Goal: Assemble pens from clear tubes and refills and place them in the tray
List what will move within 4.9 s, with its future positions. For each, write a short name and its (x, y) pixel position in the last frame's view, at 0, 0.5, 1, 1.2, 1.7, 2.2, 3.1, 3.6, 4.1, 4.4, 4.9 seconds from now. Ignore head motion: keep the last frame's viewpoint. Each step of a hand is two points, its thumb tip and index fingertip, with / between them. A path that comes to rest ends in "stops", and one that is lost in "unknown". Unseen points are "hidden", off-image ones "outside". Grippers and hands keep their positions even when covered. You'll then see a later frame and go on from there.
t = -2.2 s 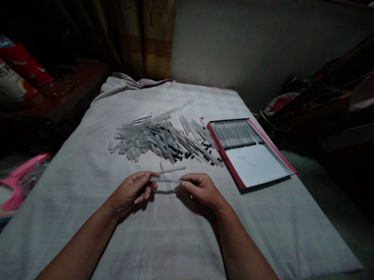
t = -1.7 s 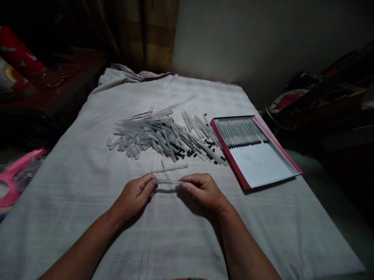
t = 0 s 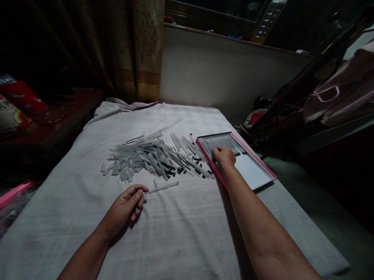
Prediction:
clear pen tube: (164, 187) (164, 187) (164, 187) (164, 187) (164, 187) (164, 187) (166, 186) (161, 190) (163, 195) (144, 188) (150, 188)
thin pen refill: hidden hidden hidden hidden hidden hidden (201, 176) (198, 182) (181, 191) hidden hidden
left hand: (146, 191)/(146, 192) (146, 191)/(146, 192) (146, 192)/(146, 193) (147, 192)/(146, 193) (147, 194)/(147, 194) (147, 193)/(147, 193) (163, 189)/(164, 186) (157, 193)/(158, 188) (158, 199)/(160, 195) (144, 193)/(143, 188) (146, 194)/(147, 189)
right hand: (214, 148)/(214, 150) (214, 151)/(212, 152) (179, 176)/(175, 176) (175, 176)/(172, 176) (183, 172)/(182, 171) (183, 170)/(185, 169) (202, 175)/(199, 173) (208, 175)/(198, 178) (185, 189)/(178, 191) (173, 197)/(168, 193) (175, 175)/(174, 171)

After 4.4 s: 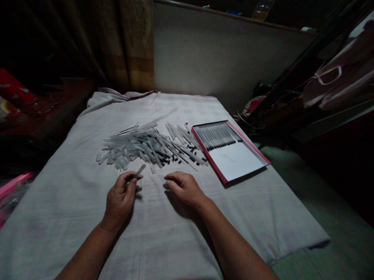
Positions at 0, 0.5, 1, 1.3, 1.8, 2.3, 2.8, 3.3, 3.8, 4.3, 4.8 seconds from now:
clear pen tube: (137, 174) (143, 175) (147, 177) (149, 178) (150, 178) stops
small black end plug: hidden (171, 161) (168, 173) (169, 173) (170, 172) (163, 176) stops
left hand: (137, 179)/(137, 175) (140, 180)/(141, 176) (144, 182)/(145, 178) (145, 184)/(146, 179) (147, 184)/(148, 179) (147, 185)/(148, 180) stops
right hand: (166, 183)/(162, 180) (170, 164)/(169, 160) (169, 174)/(166, 170) (169, 174)/(168, 171) (168, 171)/(172, 168) (163, 176)/(161, 174) (164, 178)/(165, 182) (165, 177)/(165, 179) (166, 179)/(165, 175) (166, 178)/(166, 177) (167, 179)/(166, 179)

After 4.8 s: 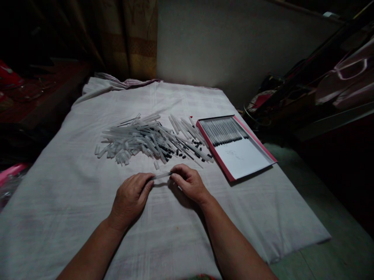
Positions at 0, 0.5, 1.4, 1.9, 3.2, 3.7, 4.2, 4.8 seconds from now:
clear pen tube: (156, 177) (156, 176) (162, 177) (175, 169) (165, 175) (160, 178) (159, 179) (220, 136)
clear pen cap: (156, 165) (156, 165) (156, 165) (156, 161) (151, 177) (148, 178) (147, 179) hidden
left hand: (153, 182)/(154, 177) (153, 182)/(154, 177) (157, 184)/(159, 178) (155, 167)/(158, 163) (154, 175)/(153, 185) (150, 176)/(145, 187) (149, 175)/(144, 187) (123, 162)/(131, 168)
right hand: (172, 176)/(171, 175) (172, 176)/(171, 173) (170, 176)/(167, 172) (186, 171)/(181, 169) (179, 175)/(174, 173) (173, 181)/(168, 184) (170, 181)/(165, 184) (222, 137)/(218, 139)

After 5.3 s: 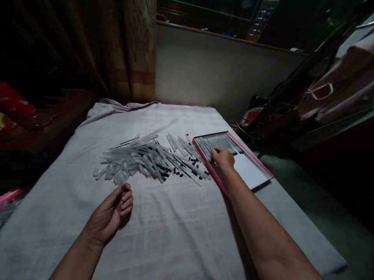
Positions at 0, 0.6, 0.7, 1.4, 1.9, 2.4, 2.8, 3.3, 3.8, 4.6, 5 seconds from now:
clear pen tube: (158, 175) (158, 175) (158, 175) (158, 177) (148, 186) (149, 198) (147, 196) (147, 194) (150, 194) stops
thin pen refill: (190, 177) (190, 177) (190, 177) (190, 177) (190, 177) (190, 177) (188, 177) (190, 180) (184, 187) hidden hidden
left hand: (125, 189)/(128, 188) (128, 187)/(128, 189) (128, 188)/(128, 189) (128, 188)/(128, 189) (142, 199)/(137, 193) (149, 204)/(148, 199) (148, 201)/(149, 195) (144, 199)/(147, 190) (145, 200)/(148, 191) (145, 201)/(149, 192) (146, 202)/(151, 191)
right hand: (213, 150)/(212, 150) (211, 150)/(210, 150) (212, 150)/(210, 151) (160, 181)/(164, 181) (163, 192)/(161, 191) (189, 184)/(187, 183) (201, 185)/(199, 185) (205, 179)/(203, 179) (202, 181)/(201, 181) (183, 178)/(179, 173) (177, 183)/(179, 183)

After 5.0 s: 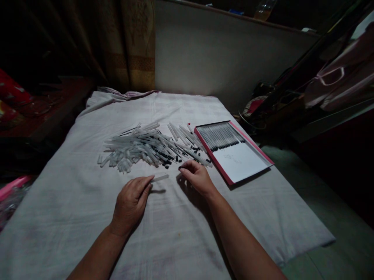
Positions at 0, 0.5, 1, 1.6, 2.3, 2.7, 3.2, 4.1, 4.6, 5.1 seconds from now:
clear pen tube: (154, 180) (157, 180) (159, 182) (159, 182) (159, 182) (159, 182) (159, 182) (162, 183) (171, 178) (173, 172)
small black end plug: (180, 168) (173, 177) (172, 180) (173, 179) (173, 179) (173, 179) (173, 179) hidden hidden hidden
clear pen cap: hidden hidden hidden hidden hidden hidden hidden hidden (145, 156) (151, 174)
left hand: (150, 186)/(154, 177) (153, 187)/(157, 178) (154, 188)/(157, 180) (154, 188)/(157, 181) (154, 188)/(157, 181) (154, 188)/(157, 181) (154, 188)/(157, 181) (157, 189)/(159, 181) (149, 161)/(150, 157) (150, 178)/(150, 174)
right hand: (179, 169)/(181, 170) (173, 180)/(172, 177) (173, 179)/(169, 182) (174, 182)/(172, 180) (175, 182)/(172, 182) (174, 182)/(172, 181) (175, 181)/(172, 181) (171, 184)/(168, 184) (180, 178)/(176, 175) (184, 174)/(180, 173)

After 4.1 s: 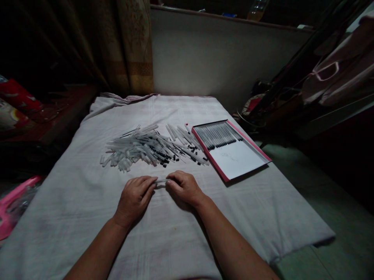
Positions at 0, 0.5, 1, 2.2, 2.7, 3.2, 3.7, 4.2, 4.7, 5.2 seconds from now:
clear pen tube: (160, 180) (169, 176) (170, 170) (164, 180) (164, 182) (162, 184) (160, 183) (211, 141) (209, 142) (207, 141)
clear pen cap: hidden (144, 156) (149, 173) (151, 181) (152, 184) (150, 185) (150, 183) hidden hidden hidden
left hand: (154, 186)/(157, 179) (148, 160)/(149, 157) (148, 176)/(148, 173) (154, 183)/(154, 180) (153, 184)/(151, 194) (150, 184)/(148, 194) (151, 182)/(147, 192) (136, 171)/(141, 179) (139, 173)/(142, 181) (142, 174)/(142, 182)
right hand: (168, 182)/(165, 182) (177, 176)/(173, 174) (181, 172)/(177, 171) (177, 181)/(172, 180) (177, 182)/(173, 183) (175, 184)/(169, 185) (172, 183)/(166, 186) (212, 140)/(210, 141) (212, 138)/(211, 139) (213, 140)/(210, 137)

